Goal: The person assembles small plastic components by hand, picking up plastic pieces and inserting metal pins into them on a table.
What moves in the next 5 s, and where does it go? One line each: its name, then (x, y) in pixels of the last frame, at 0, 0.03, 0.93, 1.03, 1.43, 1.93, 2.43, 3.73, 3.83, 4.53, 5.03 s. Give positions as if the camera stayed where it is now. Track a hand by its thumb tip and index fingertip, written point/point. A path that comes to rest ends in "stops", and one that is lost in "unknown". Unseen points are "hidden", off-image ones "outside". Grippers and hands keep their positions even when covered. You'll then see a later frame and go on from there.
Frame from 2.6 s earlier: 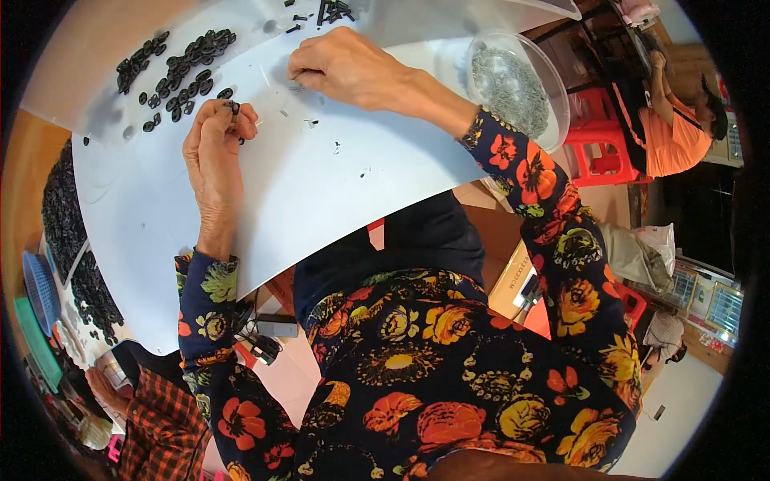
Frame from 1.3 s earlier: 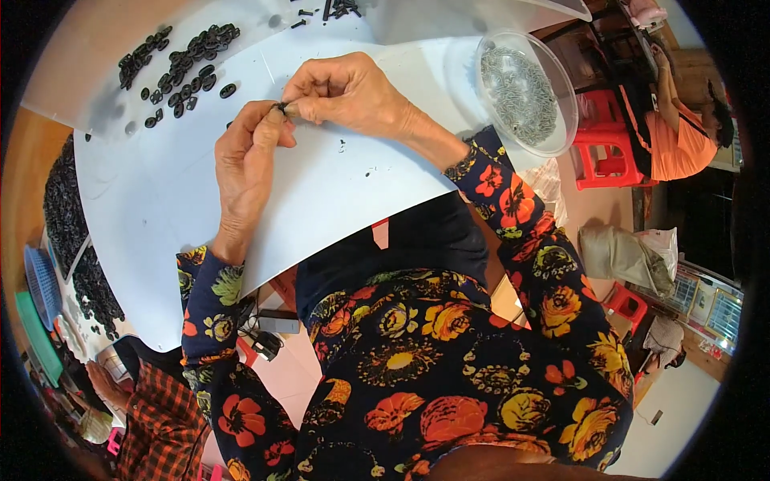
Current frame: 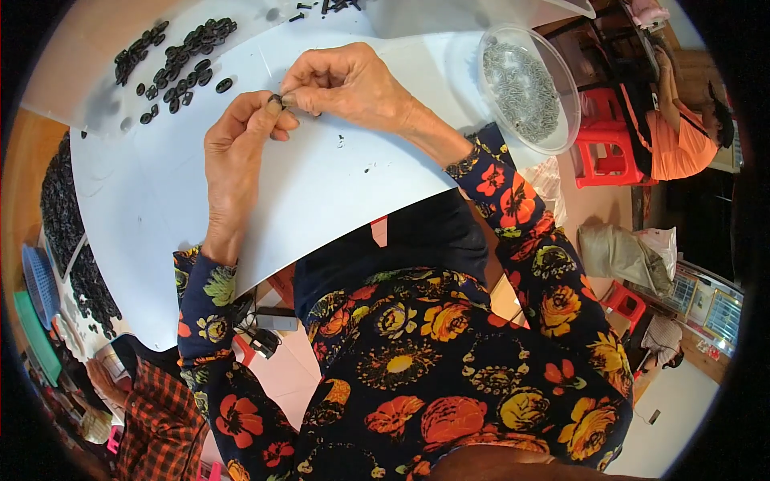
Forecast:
small black rectangular plastic insert: (276, 100) (274, 100) (277, 104) (277, 104) (285, 106) (288, 110) (289, 109) (289, 104) (288, 108) (284, 88) (288, 90)
left hand: (271, 107)/(280, 101) (273, 107)/(282, 104) (266, 107)/(281, 106) (266, 107)/(281, 106) (280, 112)/(291, 119) (280, 116)/(288, 128) (283, 115)/(290, 128) (280, 111)/(290, 122) (280, 112)/(291, 122) (223, 93)/(225, 89) (223, 95)/(222, 87)
right hand: (292, 102)/(285, 96) (293, 103)/(285, 95) (289, 95)/(276, 83) (289, 93)/(275, 83) (290, 91)/(275, 77) (290, 98)/(281, 93) (283, 98)/(287, 100) (286, 88)/(288, 92) (283, 100)/(290, 101) (289, 89)/(295, 88) (295, 90)/(287, 86)

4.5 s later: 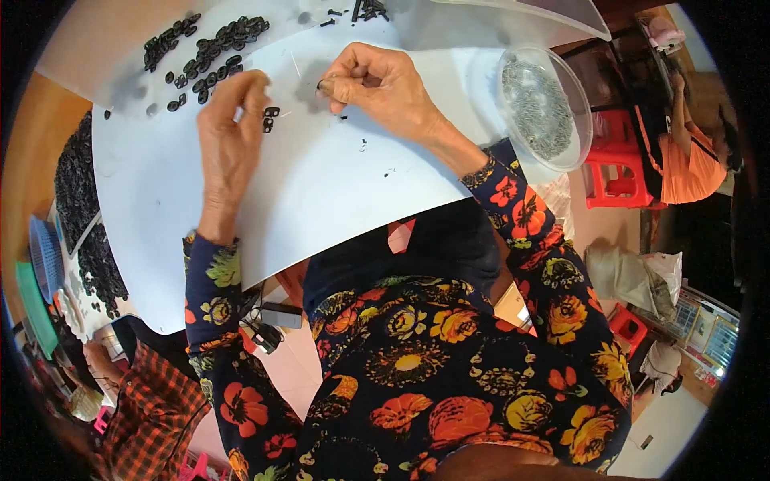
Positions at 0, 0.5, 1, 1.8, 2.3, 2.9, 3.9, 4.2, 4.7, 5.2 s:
small black rectangular plastic insert: (320, 87) (323, 88) (316, 93) (315, 99) (309, 99) (309, 105) (313, 107) hidden hidden hidden
black oval plastic shell: (261, 78) (262, 78) (297, 87) (307, 87) (306, 85) (309, 92) (311, 98) (311, 96) (313, 99) (317, 108)
left hand: (259, 84)/(261, 81) (257, 87)/(256, 79) (282, 88)/(297, 91) (294, 90)/(306, 97) (295, 89)/(307, 98) (293, 87)/(306, 108) (293, 92)/(298, 114) (294, 97)/(296, 114) (296, 98)/(298, 118) (301, 97)/(305, 118)
right hand: (326, 88)/(330, 87) (330, 90)/(323, 85) (328, 93)/(317, 73) (327, 98)/(315, 76) (324, 96)/(312, 73) (313, 117)/(308, 85) (316, 118)/(308, 87) (313, 115)/(306, 86) (315, 118)/(306, 89) (314, 132)/(326, 100)

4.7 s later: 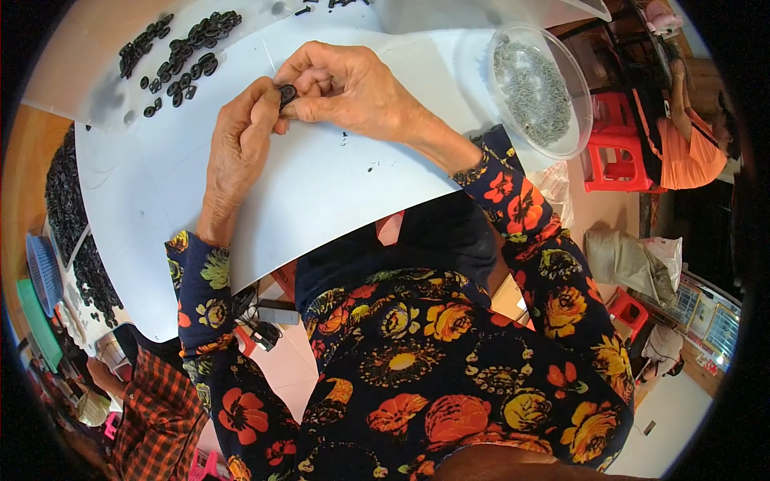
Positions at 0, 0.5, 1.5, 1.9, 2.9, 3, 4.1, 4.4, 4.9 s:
small black rectangular plastic insert: hidden hidden hidden (250, 107) (260, 103) (260, 103) (283, 82) (259, 73) (226, 70)
left hand: (270, 94)/(274, 114) (275, 93)/(282, 114) (284, 88)/(293, 117) (346, 130)/(333, 139) (349, 142)/(343, 140) (355, 140)/(346, 140) (283, 84)/(292, 82) (249, 78)/(261, 71) (214, 76)/(224, 67)
right hand: (291, 114)/(280, 83) (291, 129)/(301, 94) (300, 115)/(301, 94) outside (271, 94)/(263, 90) (271, 95)/(260, 92) (298, 83)/(294, 81) (297, 36)/(296, 34) (310, 92)/(312, 91)

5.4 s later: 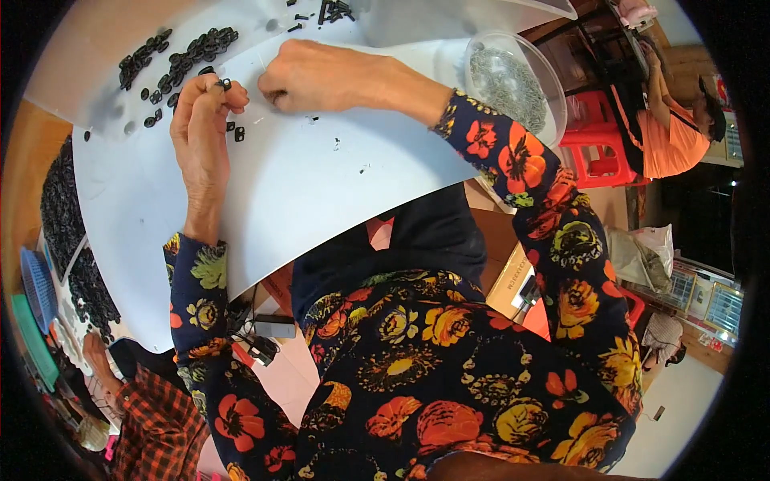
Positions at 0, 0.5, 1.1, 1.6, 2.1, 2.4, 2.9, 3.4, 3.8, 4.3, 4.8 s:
small black rectangular plastic insert: (225, 84) (226, 86) (271, 104) (277, 105) (280, 103) (278, 101) (280, 100) (276, 100) (283, 82) (291, 68) (287, 68)
left hand: (212, 89)/(224, 84) (215, 91)/(226, 87) (260, 104)/(267, 104) (267, 106)/(274, 106) (269, 106)/(277, 103) (268, 104)/(276, 100) (268, 106)/(274, 98) (273, 103)/(276, 93) (204, 91)/(215, 84) (195, 104)/(197, 97) (214, 91)/(220, 83)
right hand: (284, 92)/(287, 92) (291, 104)/(287, 101) (287, 83)/(275, 76) (286, 89)/(272, 77) (287, 91)/(272, 80) (286, 97)/(275, 91) (279, 95)/(281, 95) (278, 93)/(288, 97) (287, 76)/(287, 74) (305, 66)/(293, 67) (292, 68)/(288, 66)

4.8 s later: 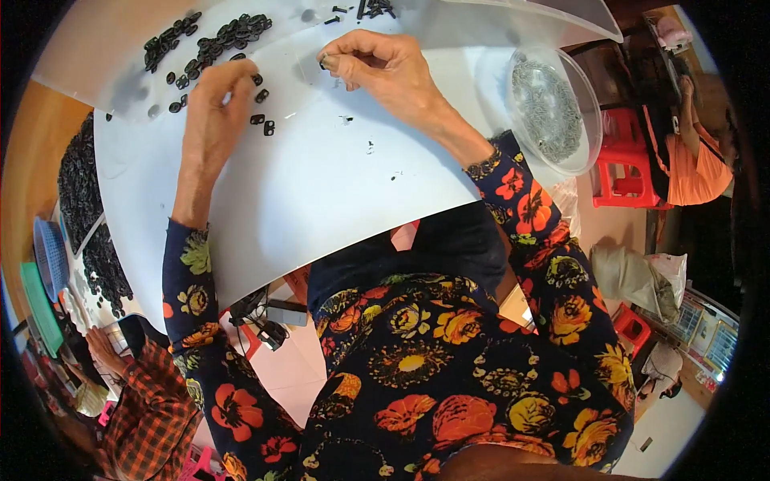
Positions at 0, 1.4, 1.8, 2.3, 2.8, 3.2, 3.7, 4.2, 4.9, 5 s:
small black rectangular plastic insert: (322, 64) (321, 58) (313, 84) (308, 95) (310, 82) (308, 85) hidden hidden hidden hidden
left hand: (244, 79)/(251, 71) (299, 87)/(301, 84) (278, 78)/(299, 85) (284, 80)/(300, 84) (291, 74)/(312, 86) (288, 75)/(305, 94) (296, 76)/(310, 93) (292, 78)/(302, 102) stops
right hand: (327, 63)/(323, 61) (328, 59)/(316, 60) (322, 79)/(314, 66) (321, 93)/(306, 66) (330, 80)/(308, 58) (313, 96)/(302, 65) (321, 87)/(304, 65) (315, 91)/(301, 72) (312, 98)/(302, 74) (308, 101)/(303, 72)

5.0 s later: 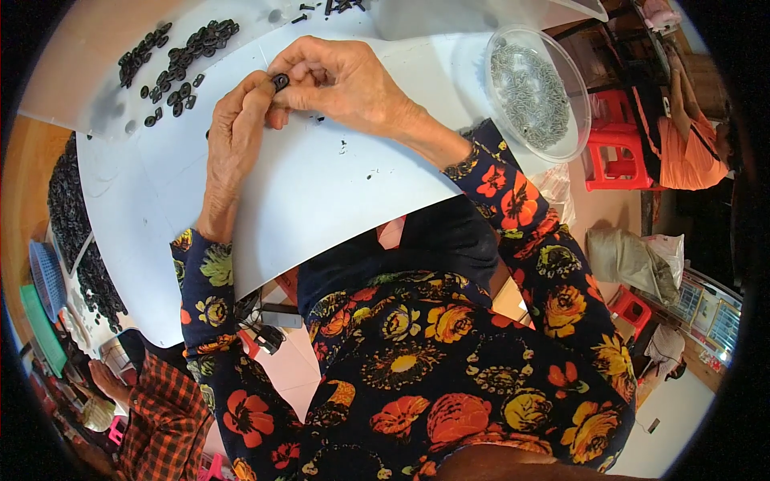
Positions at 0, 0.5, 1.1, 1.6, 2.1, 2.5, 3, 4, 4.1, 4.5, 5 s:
small black rectangular plastic insert: hidden hidden hidden (237, 111) (237, 111) (239, 107) (242, 104) (295, 94) stops
left hand: (264, 84)/(275, 106) (271, 85)/(284, 106) (267, 80)/(284, 105) (313, 117)/(314, 142) (290, 97)/(299, 131) (248, 87)/(255, 86) (231, 111)/(240, 96) (285, 92)/(293, 94) (287, 92)/(295, 95) stops
right hand: (281, 103)/(274, 75) (288, 108)/(286, 81) (286, 103)/(294, 78) outside (362, 83)/(362, 85) (356, 71)/(347, 63) (316, 65)/(315, 61) (308, 80)/(294, 67) (307, 81)/(294, 69) (307, 85)/(293, 72) (308, 83)/(294, 65)

